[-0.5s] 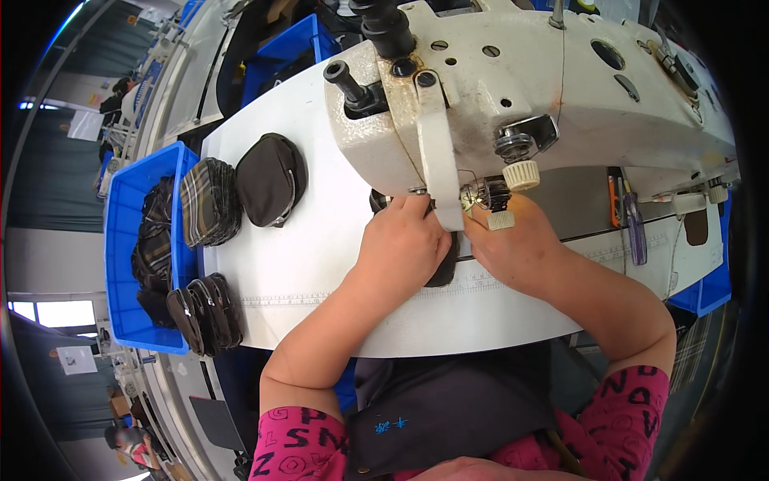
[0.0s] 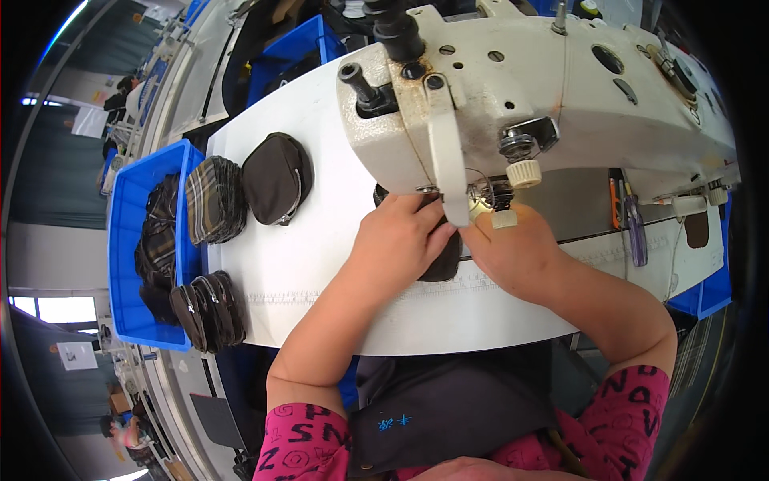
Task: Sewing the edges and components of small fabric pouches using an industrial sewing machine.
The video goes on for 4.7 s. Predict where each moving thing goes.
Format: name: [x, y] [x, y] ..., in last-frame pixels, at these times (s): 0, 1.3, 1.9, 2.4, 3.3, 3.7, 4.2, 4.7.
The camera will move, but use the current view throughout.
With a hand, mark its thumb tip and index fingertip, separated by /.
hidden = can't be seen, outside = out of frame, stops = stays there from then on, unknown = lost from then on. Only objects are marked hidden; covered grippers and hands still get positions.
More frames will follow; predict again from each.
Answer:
dark plaid fabric pouch: [423, 233] [413, 234] [419, 229] [420, 238] [421, 223] [418, 209] [417, 202] [403, 221]
left hand: [443, 236]/[440, 207] [431, 280]/[434, 244] [447, 271]/[441, 256] [445, 242]/[451, 219] [445, 241]/[449, 208] [439, 230]/[442, 196] [440, 226]/[442, 191] [414, 256]/[428, 223]
right hand: [482, 245]/[476, 236] [475, 241]/[472, 234] [471, 251]/[461, 236] [470, 261]/[471, 256] [479, 253]/[465, 232] [482, 248]/[463, 221] [479, 241]/[461, 217] [481, 220]/[466, 205]

